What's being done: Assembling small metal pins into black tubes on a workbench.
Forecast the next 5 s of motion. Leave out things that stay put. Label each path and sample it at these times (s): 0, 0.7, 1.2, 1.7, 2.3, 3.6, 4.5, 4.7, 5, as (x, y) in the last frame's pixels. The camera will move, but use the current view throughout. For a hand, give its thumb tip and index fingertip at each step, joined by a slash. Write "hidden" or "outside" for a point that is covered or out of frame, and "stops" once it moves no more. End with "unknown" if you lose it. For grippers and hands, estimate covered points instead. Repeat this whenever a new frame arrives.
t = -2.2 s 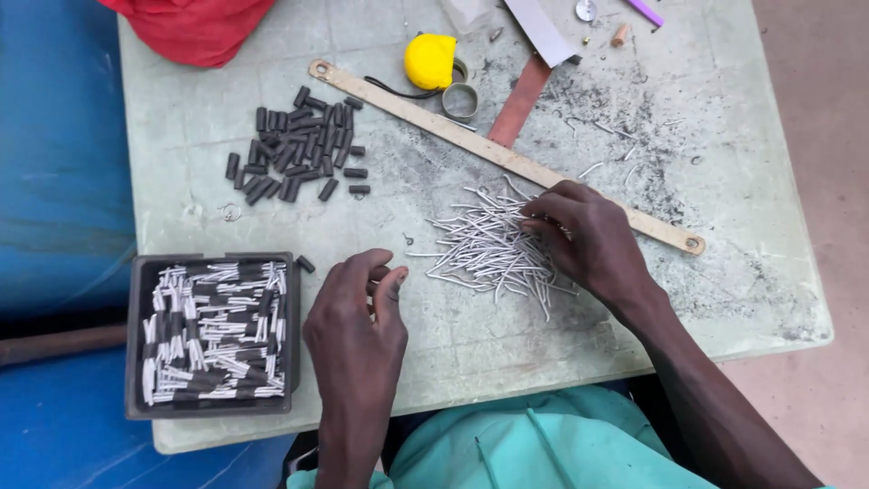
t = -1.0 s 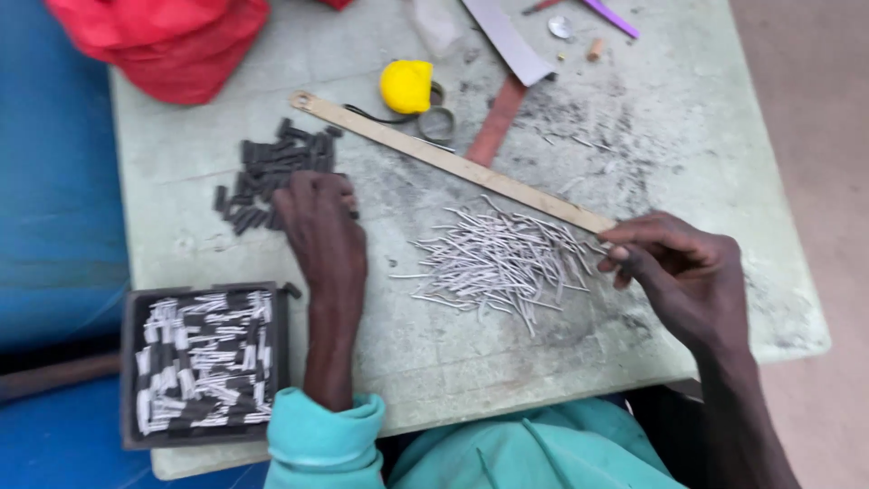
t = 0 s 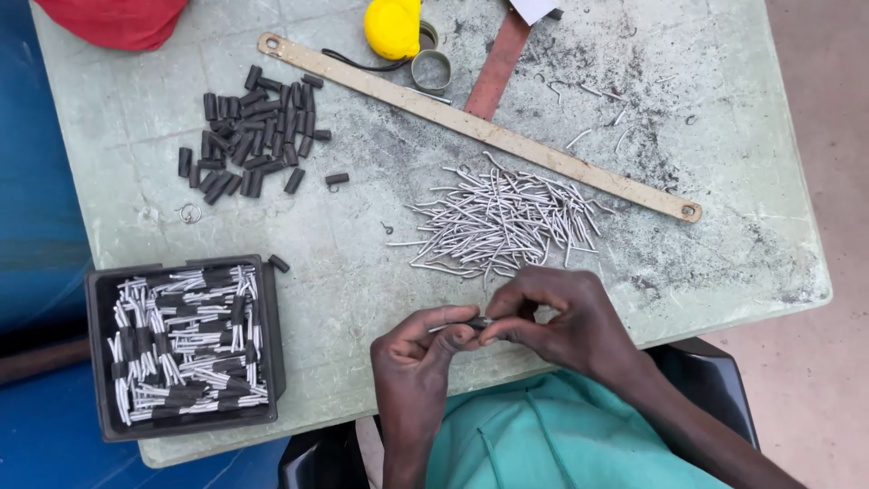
short black tube: (475, 323) (400, 310) (425, 313) (444, 321) (443, 333) (407, 332) (385, 337) (388, 339) (391, 340)
small bunch of metal pins: (486, 322) (425, 300) (449, 299) (465, 308) (469, 320) (435, 313) (419, 309) stops
left hand: (470, 323)/(471, 308) (391, 310)/(407, 293) (425, 305)/(437, 293) (439, 315)/(451, 299) (445, 330)/(452, 314) (412, 324)/(420, 303) (388, 321)/(403, 301) stops
right hand: (479, 341)/(492, 323) (508, 249)/(499, 225) (463, 312)/(474, 301) (466, 322)/(479, 315) (497, 292)/(489, 284) (459, 311)/(469, 311) (457, 270)/(451, 269) (449, 318)/(440, 309) (458, 307)/(445, 304)

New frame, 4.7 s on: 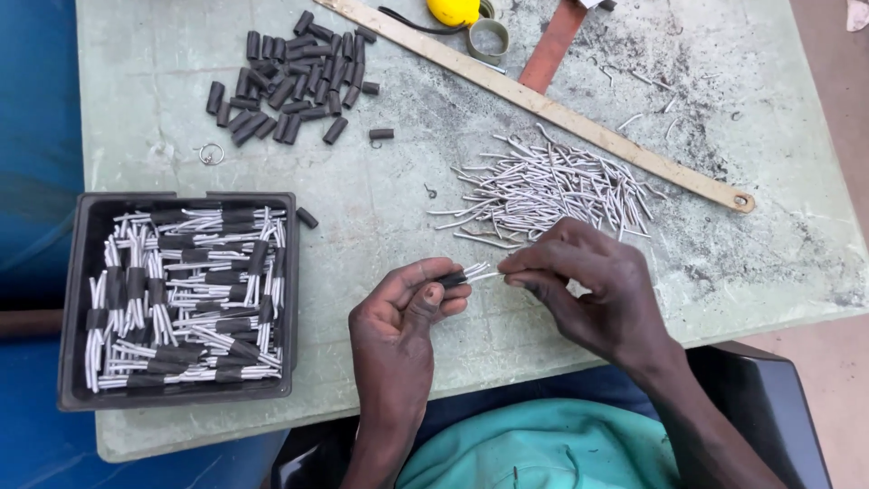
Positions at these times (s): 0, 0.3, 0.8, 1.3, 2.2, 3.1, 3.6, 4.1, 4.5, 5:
short black tube: (452, 280) (457, 280) (477, 290) (441, 278) (422, 270) (428, 272) (432, 276) (446, 276) (449, 283) (475, 296)
small bunch of metal pins: (474, 272) (477, 271) (493, 287) (463, 271) (443, 262) (448, 266) (453, 269) (467, 271) (469, 280) (468, 296)
left hand: (439, 279)/(452, 263) (442, 282)/(455, 265) (460, 289)/(482, 277) (422, 279)/(445, 268) (414, 272)/(424, 262) (419, 273)/(429, 267) (422, 277)/(431, 270) (436, 271)/(445, 268) (432, 284)/(448, 274) (463, 290)/(474, 286)
right hand: (510, 275)/(502, 263) (516, 268)/(504, 261) (490, 305)/(504, 295) (481, 213)/(468, 202) (529, 194)/(520, 187) (586, 189)/(589, 160) (564, 179)/(570, 184) (498, 277)/(507, 262) (482, 297)/(493, 288) (501, 301)/(488, 283)

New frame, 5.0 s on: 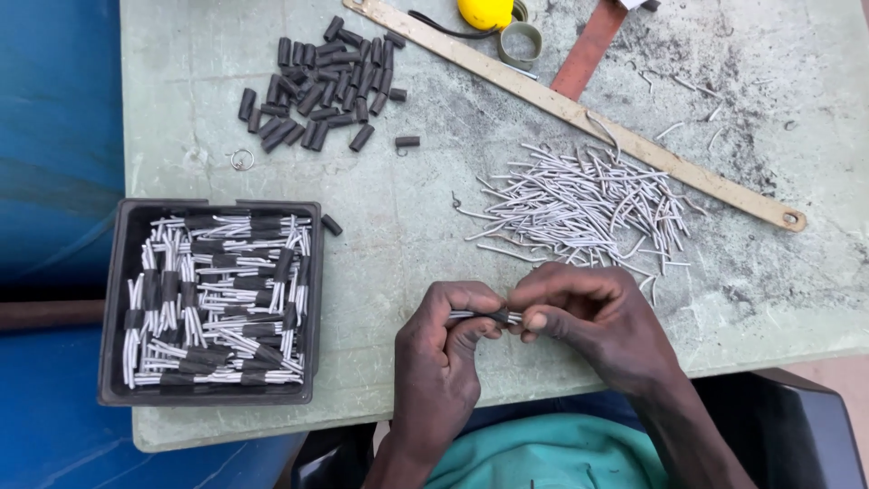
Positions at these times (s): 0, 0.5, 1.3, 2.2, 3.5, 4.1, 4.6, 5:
short black tube: (496, 315) (499, 311) (434, 363) hidden hidden hidden hidden hidden
small bunch of metal pins: (489, 315) (473, 316) (415, 364) hidden hidden hidden hidden hidden
small bunch of metal pins: hidden hidden hidden hidden hidden hidden (708, 170) (614, 233)
left hand: (484, 309)/(495, 305) (486, 314)/(483, 309) (419, 357)/(416, 370) (322, 304)/(309, 277) (466, 188)/(451, 169) (509, 238)/(510, 212) (570, 255)/(573, 222) (610, 225)/(610, 239)
right hand: (522, 322)/(509, 302) (514, 326)/(512, 295) (448, 390)/(443, 369) (574, 189)/(575, 165) (621, 154)/(613, 148) (630, 190)/(619, 189) (698, 208)/(710, 194) (628, 224)/(612, 222)

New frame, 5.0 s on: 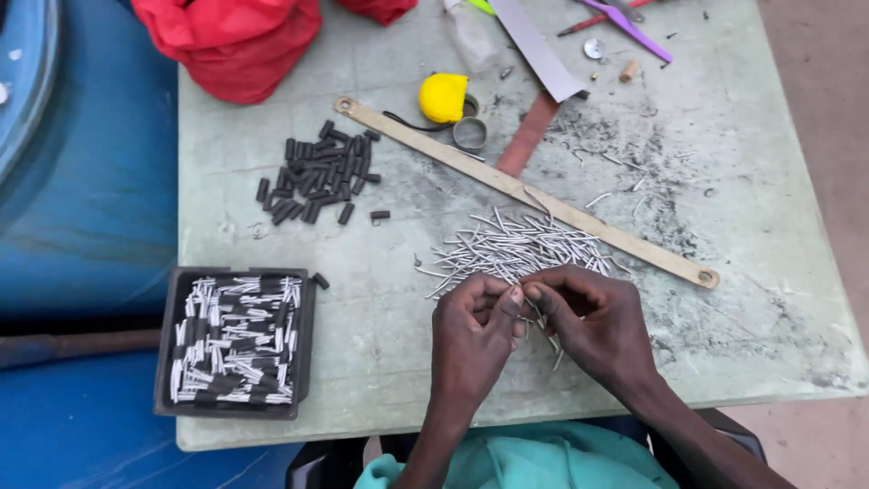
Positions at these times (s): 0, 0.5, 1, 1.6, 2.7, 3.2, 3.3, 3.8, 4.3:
short black tube: (346, 213) (347, 213) (437, 275) (499, 310) (460, 334) (504, 344) (498, 343) (413, 333) (435, 336)
small bunch of metal pins: (521, 296) (578, 259) (537, 279) (521, 313) (484, 332) (462, 330) (458, 329) (436, 328) (449, 334)
left hand: (519, 289)/(522, 300) (356, 230)/(338, 207) (426, 285)/(437, 271) (487, 310)/(502, 306) (450, 337)/(453, 323) (493, 346)/(499, 337) (485, 345)/(491, 336) (409, 338)/(404, 323) (426, 343)/(421, 328)
right hand: (526, 291)/(520, 287) (580, 272)/(581, 271) (564, 292)/(554, 302) (537, 317)/(535, 327) (589, 331)/(579, 323) (518, 351)/(515, 340) (506, 354)/(516, 349) (510, 337)/(494, 335) (494, 336)/(496, 331)

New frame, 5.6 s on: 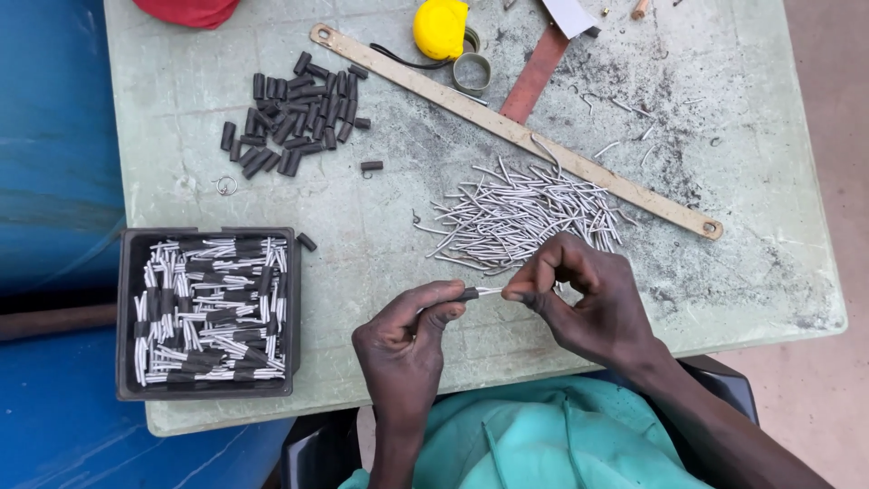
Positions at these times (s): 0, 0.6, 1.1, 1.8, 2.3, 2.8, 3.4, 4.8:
short black tube: (466, 293) (440, 312) (273, 321) hidden hidden hidden hidden hidden
short black tube: (372, 166) (372, 166) (372, 166) (372, 166) (366, 166) (435, 225) (462, 257) (438, 278)
small bunch of metal pins: (487, 291) (365, 308) (245, 325) hidden hidden hidden hidden hidden
small bunch of metal pins: hidden hidden hidden hidden hidden (530, 217) (501, 260) (441, 278)
left hand: (458, 298)/(459, 287) (423, 312)/(432, 302) (237, 382)/(196, 349) (352, 291)/(348, 272) (358, 175)/(363, 165) (441, 238)/(435, 229) (458, 253)/(453, 245) (428, 277)/(436, 258)
right hand: (518, 287)/(539, 295) (458, 306)/(453, 312) (272, 335)/(271, 322) (508, 171)/(505, 163) (509, 221)/(508, 213) (546, 229)/(546, 227) (525, 265)/(520, 268) (526, 215)/(520, 193)

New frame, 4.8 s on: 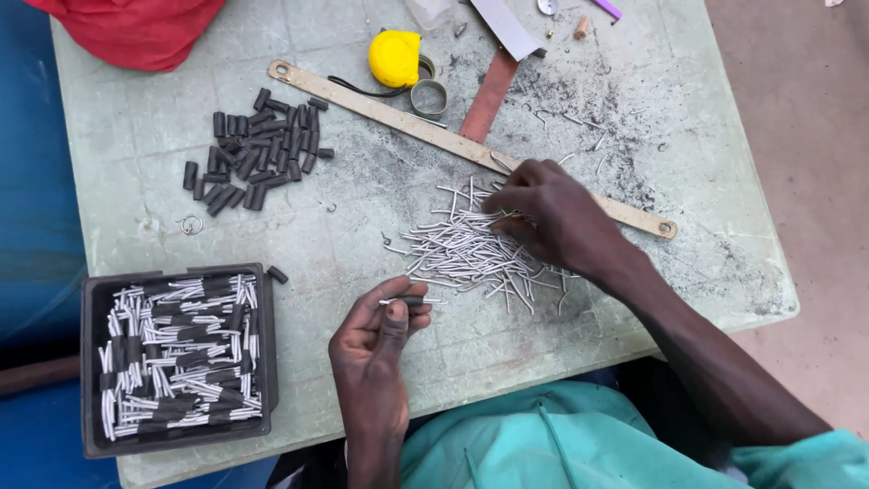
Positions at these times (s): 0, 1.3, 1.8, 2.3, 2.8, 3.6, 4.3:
short black tube: (411, 300) (443, 300) (459, 309) (418, 303) (423, 309) (452, 317) (388, 352)
small bunch of metal pins: (414, 300) (446, 301) (452, 310) (420, 303) (426, 309) (450, 317) (370, 352)
left hand: (401, 301)/(408, 281) (435, 298)/(445, 282) (454, 311)/(455, 294) (405, 302)/(418, 289) (411, 307)/(421, 294) (442, 310)/(458, 301) (383, 351)/(380, 342)
right hand: (493, 231)/(486, 210) (466, 309)/(468, 304) (460, 288)/(469, 286) (525, 232)/(528, 197) (519, 282)/(509, 284) (481, 331)/(492, 323) (400, 362)/(400, 349)

